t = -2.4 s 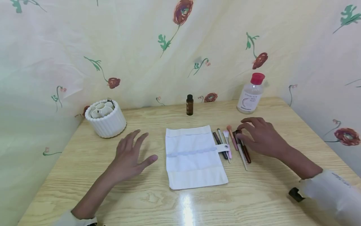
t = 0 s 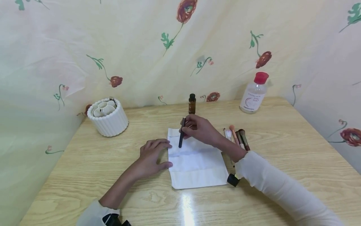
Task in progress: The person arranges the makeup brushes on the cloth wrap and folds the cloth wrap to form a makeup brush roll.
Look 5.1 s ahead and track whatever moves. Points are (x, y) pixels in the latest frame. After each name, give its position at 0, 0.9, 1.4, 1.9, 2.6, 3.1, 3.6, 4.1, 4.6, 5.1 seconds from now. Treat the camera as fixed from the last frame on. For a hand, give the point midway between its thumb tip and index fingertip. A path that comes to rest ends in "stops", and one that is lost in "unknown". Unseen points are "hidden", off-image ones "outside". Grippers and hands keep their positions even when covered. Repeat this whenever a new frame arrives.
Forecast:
slim black makeup brush: (182, 133) (175, 152) (177, 161) stops
thin white makeup brush: (227, 143) (227, 143) (227, 143) (227, 143) (228, 144) (223, 127) (200, 125) (188, 136) (189, 157) (189, 157)
right hand: (189, 127) (180, 141) (181, 149) (206, 134) (233, 139) (225, 120) (205, 110) (192, 122) (192, 141) (204, 132)

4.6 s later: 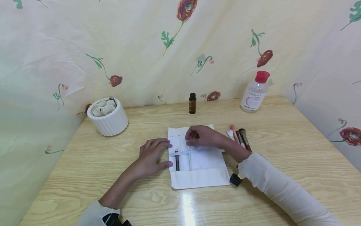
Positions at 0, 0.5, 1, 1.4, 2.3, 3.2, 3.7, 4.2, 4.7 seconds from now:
light pink makeup brush: (232, 136) (232, 136) (237, 149) (234, 146) (215, 124) (195, 144) (197, 158) stops
right hand: (192, 141) (205, 131) (237, 136) (237, 139) (219, 115) (200, 133) (201, 147) (210, 133) (241, 130)

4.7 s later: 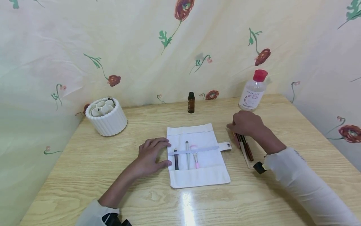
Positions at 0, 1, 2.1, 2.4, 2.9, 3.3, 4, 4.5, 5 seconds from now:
peach makeup brush: (236, 139) (212, 123) (202, 148) (204, 155) stops
gray-handled makeup brush with dark tip: (243, 150) (243, 150) (243, 150) (243, 150) (243, 150) (243, 150) (243, 150) (238, 143) (223, 121)
right hand: (239, 129) (216, 114) (204, 137) (205, 143) (207, 145) (218, 131) (245, 136) (238, 130) (227, 104)

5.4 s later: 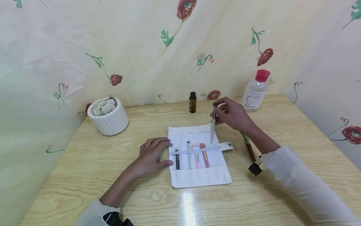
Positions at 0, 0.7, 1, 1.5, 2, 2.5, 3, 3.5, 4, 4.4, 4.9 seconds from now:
gray-handled makeup brush with dark tip: (213, 124) (208, 143) (210, 149) stops
thick maroon makeup brush: (249, 146) (249, 146) (249, 146) (249, 146) (249, 146) (249, 144) (246, 133) (229, 117) (214, 128) (214, 137) (215, 145)
right hand: (220, 107) (212, 126) (212, 134) (213, 142) (231, 129) (253, 137) (247, 126) (233, 107) (218, 116) (217, 124) (217, 131)

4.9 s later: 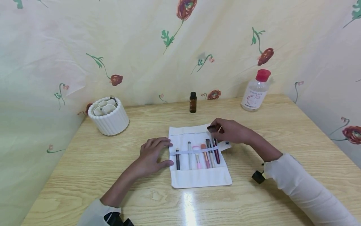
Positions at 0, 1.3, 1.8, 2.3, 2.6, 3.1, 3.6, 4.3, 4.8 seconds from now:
white cloth brush wrap: (199, 156) (199, 156) (199, 156) (197, 154) (197, 149) (197, 140) stops
thick maroon makeup brush: (215, 146) (216, 153) (199, 124) stops
left hand: (179, 154) (179, 154) (177, 142) (177, 138) (173, 141) (172, 147) (176, 154) (179, 160) (178, 155)
right hand: (217, 131) (219, 139) (201, 164) (197, 183) (209, 175) (226, 161) (232, 154) stops

